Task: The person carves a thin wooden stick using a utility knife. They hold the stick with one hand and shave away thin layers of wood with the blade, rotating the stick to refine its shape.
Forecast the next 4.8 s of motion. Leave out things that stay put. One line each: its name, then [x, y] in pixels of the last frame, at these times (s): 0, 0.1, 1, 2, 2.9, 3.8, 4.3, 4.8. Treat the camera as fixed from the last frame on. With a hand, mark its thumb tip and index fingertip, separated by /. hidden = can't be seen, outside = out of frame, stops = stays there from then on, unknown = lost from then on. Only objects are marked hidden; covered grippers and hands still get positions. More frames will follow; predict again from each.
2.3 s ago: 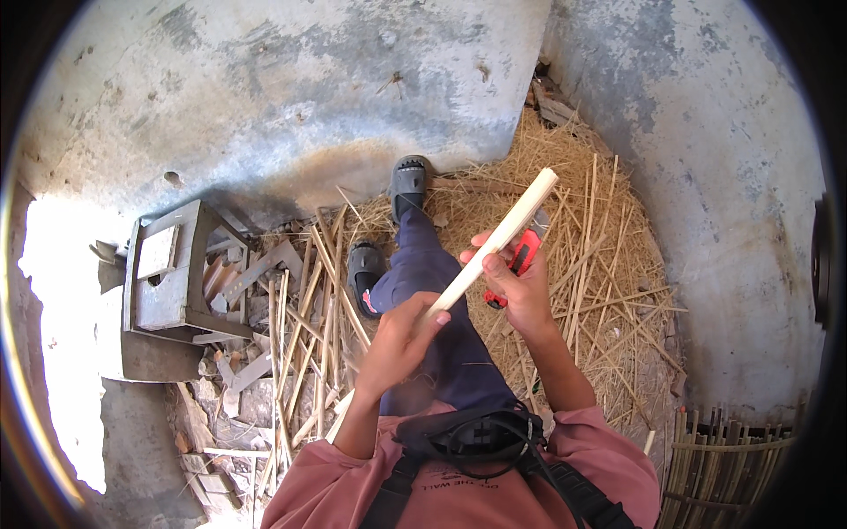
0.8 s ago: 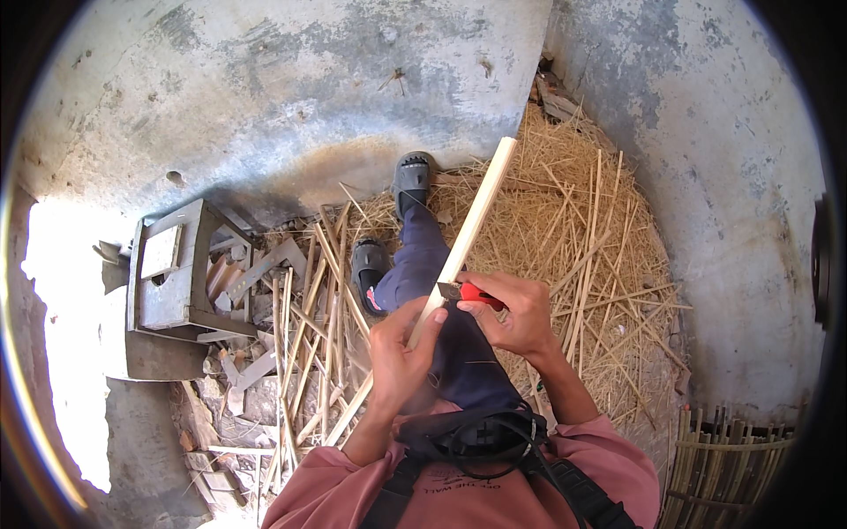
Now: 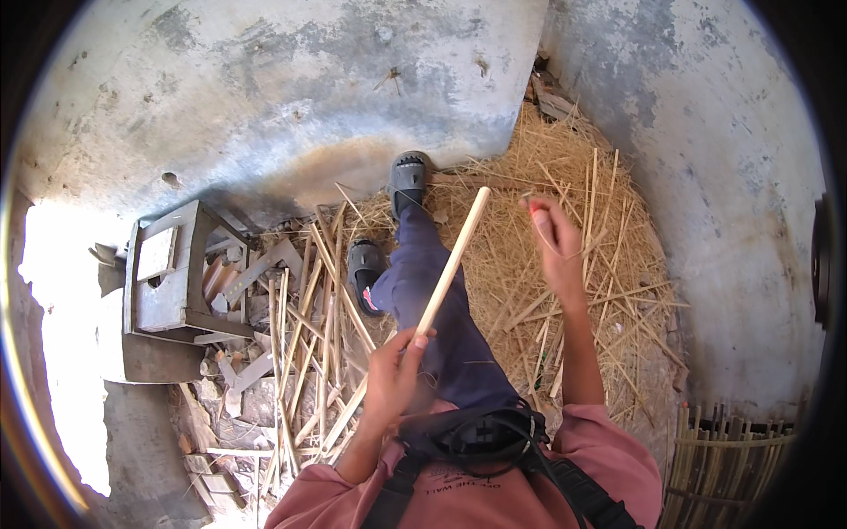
long thin wooden stick: [421, 333] [424, 327] [428, 307] [406, 307] [398, 297] [401, 288] [390, 330] [389, 296]
red utility knife: [536, 210] [511, 249] [457, 307] [452, 252] [490, 197] [436, 259] [524, 144] [512, 213]
left hand: [423, 337]/[431, 335] [421, 330]/[435, 330] [433, 321]/[436, 318] [414, 317]/[410, 305] [401, 302]/[397, 291] [404, 296]/[402, 290] [397, 332]/[393, 325] [406, 300]/[395, 277]
right hand: [531, 215]/[527, 212] [500, 250]/[499, 243] [444, 316]/[451, 299] [445, 253]/[453, 242] [477, 202]/[474, 195] [423, 270]/[429, 252] [517, 145]/[520, 147] [508, 194]/[482, 174]

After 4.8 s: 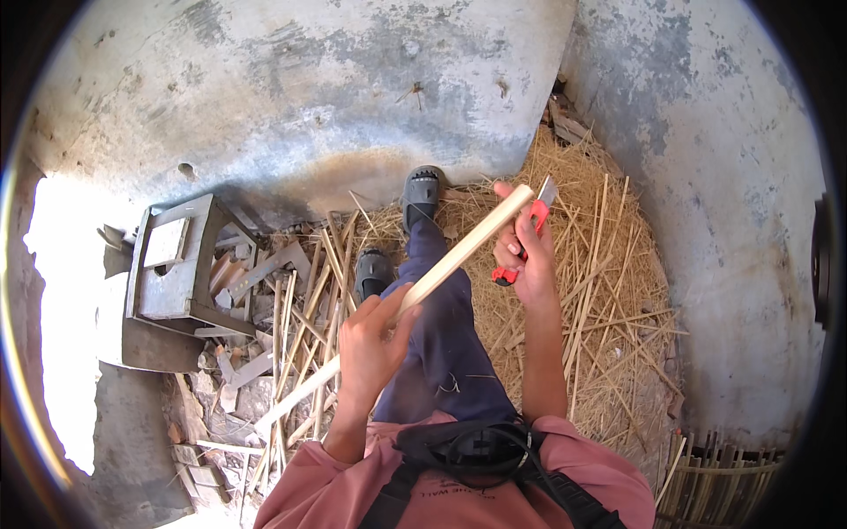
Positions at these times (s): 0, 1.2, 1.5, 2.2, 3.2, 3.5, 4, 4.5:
long thin wooden stick: [401, 304] [285, 237] [311, 205] [450, 277] [447, 289] [446, 289] [411, 304] [446, 291]
red utility knife: [525, 233] [512, 294] [533, 282] [529, 240] [468, 310] [467, 311] [579, 253] [467, 310]
left hand: [417, 309]/[408, 286] [353, 246]/[366, 235] [341, 253]/[368, 245] [435, 309]/[428, 302] [460, 323]/[427, 321] [458, 321]/[427, 329] [435, 325]/[407, 339] [452, 333]/[425, 326]
right hand: [523, 214]/[499, 193] [517, 274]/[493, 258] [531, 260]/[514, 254] [492, 230]/[487, 196] [451, 320]/[464, 297] [452, 320]/[464, 296] [563, 249]/[571, 239] [450, 321]/[463, 301]

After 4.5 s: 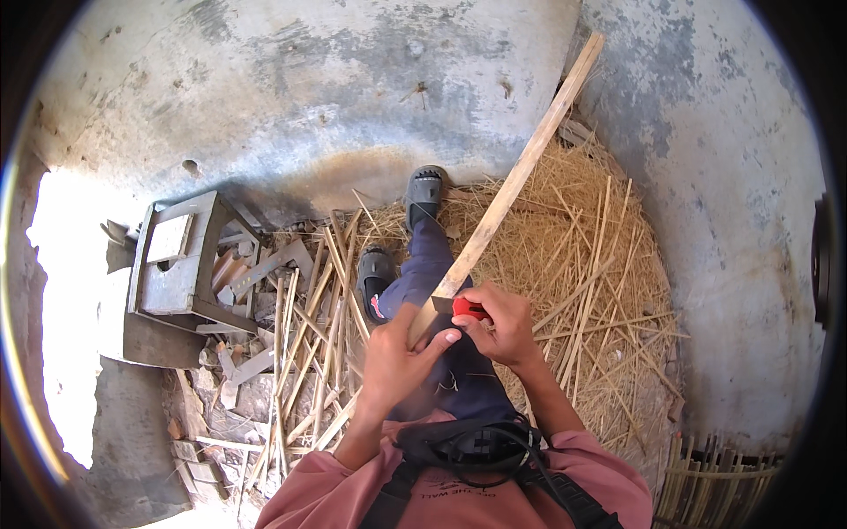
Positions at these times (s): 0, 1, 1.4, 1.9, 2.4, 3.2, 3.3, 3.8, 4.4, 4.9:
red utility knife: [467, 308] [467, 306] [471, 303] [536, 263] [520, 265] [462, 311] [461, 311] [459, 305] [459, 297] [467, 301]
left hand: [453, 331]/[425, 324] [453, 316]/[429, 320] [453, 316]/[430, 327] [425, 307]/[427, 326] [444, 316]/[459, 333] [457, 328]/[445, 313] [458, 326]/[444, 313] [454, 315]/[443, 306] [456, 308]/[447, 303] [459, 317]/[446, 312]
right hand: [451, 318]/[464, 298] [448, 311]/[463, 297] [464, 300]/[477, 289] [521, 262]/[517, 242] [481, 265]/[483, 246] [454, 321]/[459, 300] [454, 321]/[457, 299] [452, 314]/[455, 290] [451, 305]/[454, 285] [455, 307]/[455, 296]

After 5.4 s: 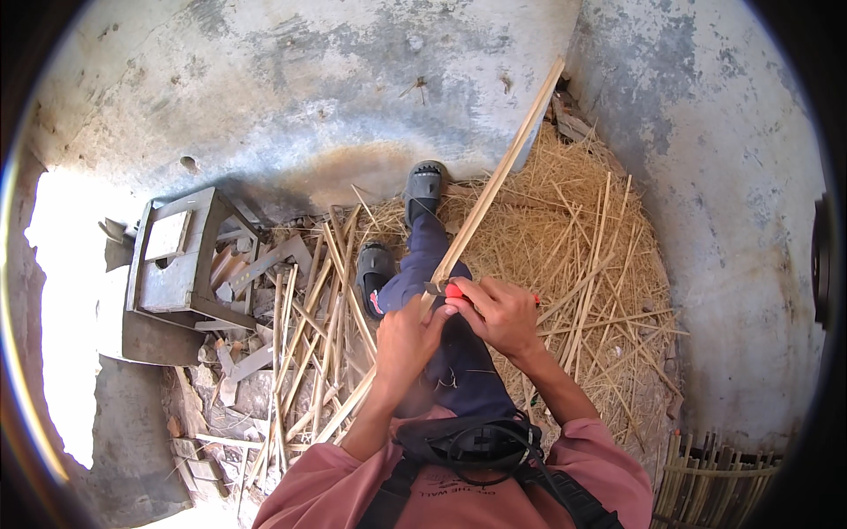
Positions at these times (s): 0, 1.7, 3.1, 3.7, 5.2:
long thin wooden stick: [441, 275] [447, 281] [450, 278] [456, 283] [441, 271]
red utility knife: [462, 292] [470, 298] [472, 290] [506, 270] [468, 295]
left hand: [451, 307]/[428, 312] [453, 312]/[441, 300] [453, 313]/[442, 300] [436, 308]/[454, 309] [458, 309]/[428, 272]
right hand: [454, 302]/[460, 282] [456, 308]/[464, 289] [457, 292]/[467, 275] [472, 268]/[472, 252] [453, 304]/[462, 285]

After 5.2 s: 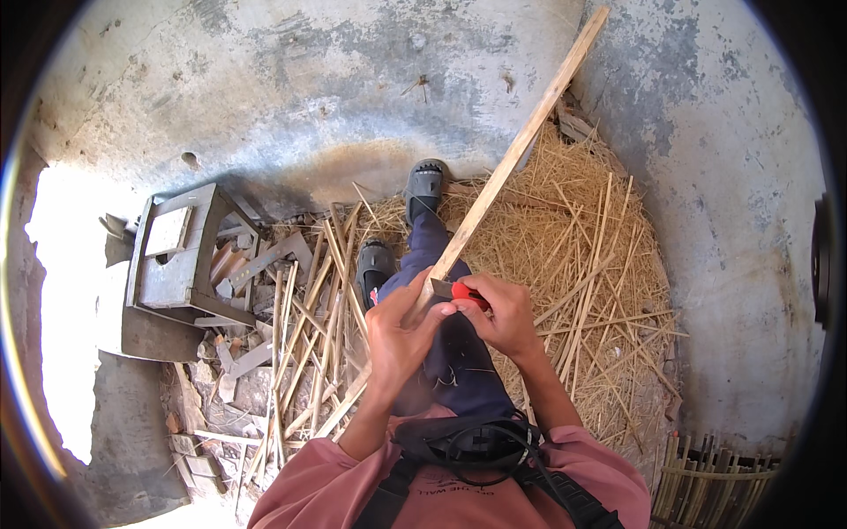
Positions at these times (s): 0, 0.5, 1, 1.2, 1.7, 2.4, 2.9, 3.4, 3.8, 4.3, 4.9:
long thin wooden stick: [441, 270] [441, 271] [440, 272] [442, 270] [441, 271] [440, 294] [434, 319] [430, 322] [413, 314] [435, 275] [431, 282]
red utility knife: [467, 294] [462, 294] [461, 291] [462, 289] [471, 282] [521, 233] [562, 196] [594, 169] [614, 181] [464, 293] [446, 303]
left hand: [458, 307]/[428, 270] [457, 307]/[427, 278] [453, 302]/[430, 279] [450, 302]/[429, 282] [431, 297]/[426, 280] [428, 318]/[422, 300] [421, 343]/[417, 323] [411, 351]/[407, 336] [402, 341]/[403, 333] [442, 321]/[437, 302] [439, 312]/[426, 316]
right hand: [453, 303]/[462, 284] [450, 302]/[458, 284] [450, 297]/[458, 281] [449, 294]/[458, 279] [455, 288]/[467, 273] [509, 234]/[515, 229] [554, 195]/[554, 193] [590, 167]/[588, 164] [607, 178]/[606, 176] [453, 302]/[457, 288] [435, 312]/[442, 292]

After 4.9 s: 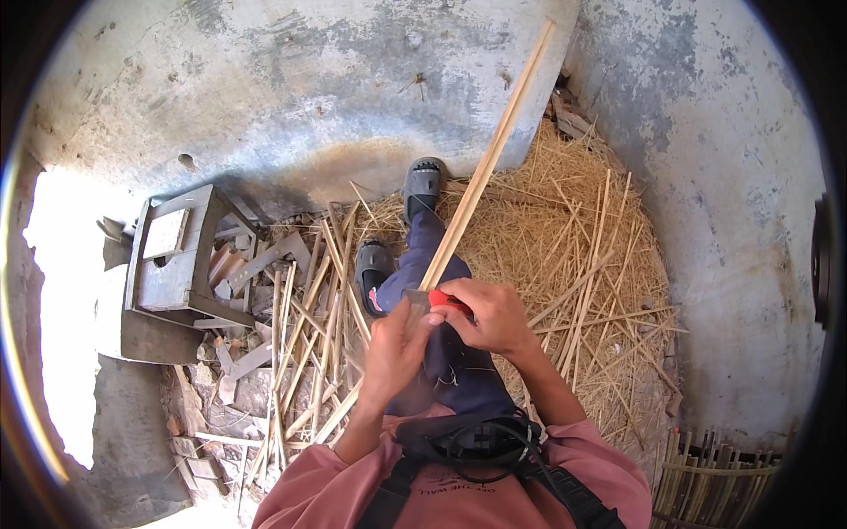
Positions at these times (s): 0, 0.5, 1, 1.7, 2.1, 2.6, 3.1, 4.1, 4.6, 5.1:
long thin wooden stick: [430, 282] [435, 277] [438, 274] [426, 311] [418, 328] [397, 290] [430, 281] [432, 284] [435, 279] [437, 316]
red utility knife: [446, 303] [449, 295] [455, 283] [504, 228] [585, 184] [592, 218] [501, 267] [456, 305] [459, 297] [528, 222]
left hand: [439, 312]/[426, 315] [439, 305]/[428, 310] [438, 301]/[424, 312] [428, 329]/[414, 339] [412, 352]/[399, 363] [387, 316]/[390, 312] [433, 307]/[421, 295] [445, 315]/[421, 294] [441, 309]/[424, 291] [442, 332]/[427, 318]
right hand: [434, 312]/[442, 292] [436, 303]/[446, 287] [447, 290]/[452, 278] [495, 228]/[501, 223] [579, 177]/[581, 178] [583, 219]/[588, 219] [481, 273]/[484, 264] [444, 311]/[449, 292] [442, 304]/[451, 287] [517, 222]/[517, 219]

